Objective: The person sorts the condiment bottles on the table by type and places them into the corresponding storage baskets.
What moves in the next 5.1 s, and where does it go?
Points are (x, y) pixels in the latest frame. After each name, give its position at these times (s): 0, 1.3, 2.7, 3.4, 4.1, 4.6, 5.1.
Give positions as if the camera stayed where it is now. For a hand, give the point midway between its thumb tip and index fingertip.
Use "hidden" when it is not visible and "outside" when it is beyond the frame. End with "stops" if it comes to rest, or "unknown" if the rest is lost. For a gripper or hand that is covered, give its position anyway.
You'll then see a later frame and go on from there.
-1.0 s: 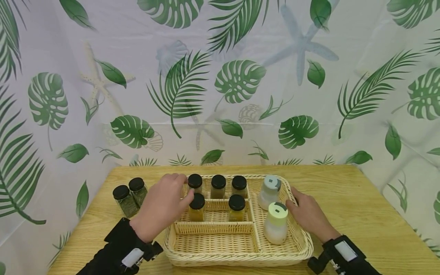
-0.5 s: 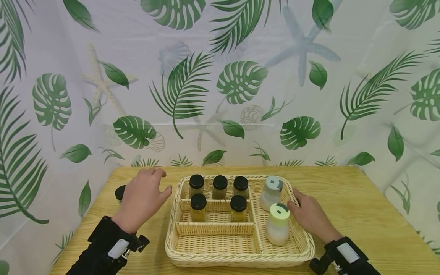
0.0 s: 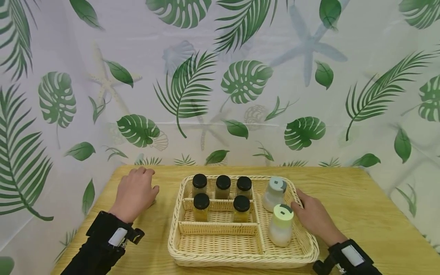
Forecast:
black-lidded jar of green herbs: hidden (148, 194) (168, 184) (191, 195) (219, 215) (238, 225) (247, 232)
left hand: (167, 177) (160, 180) (176, 170) (200, 179) (229, 199) (244, 212) (249, 219)

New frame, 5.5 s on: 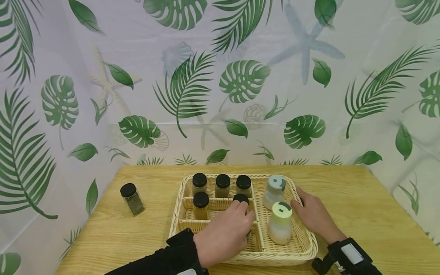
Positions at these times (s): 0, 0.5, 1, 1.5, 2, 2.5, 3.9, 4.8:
black-lidded jar of green herbs: (132, 199) (132, 199) (132, 199) (132, 199) (132, 199) hidden (135, 201) (150, 199)
left hand: (250, 219) (251, 217) (250, 215) (216, 192) (174, 185) (159, 183) (150, 185) (168, 184)

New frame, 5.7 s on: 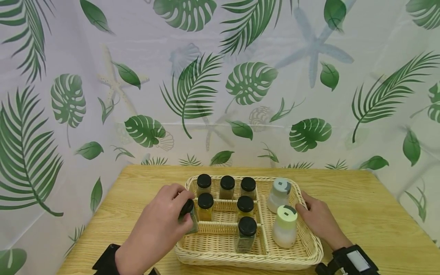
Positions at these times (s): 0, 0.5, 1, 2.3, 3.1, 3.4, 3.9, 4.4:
black-lidded jar of green herbs: (188, 216) (200, 229) (202, 235) (203, 233) stops
cream wicker divided basket: (247, 222) (247, 222) (247, 222) (247, 222) (247, 222) (247, 217) (245, 201) (244, 192)
left hand: (200, 201) (212, 214) (215, 219) (212, 206) (193, 199) (194, 194) (196, 184) (198, 179)
right hand: (298, 188) (298, 188) (298, 188) (298, 189) (298, 188) (295, 184) (290, 172) (288, 168)

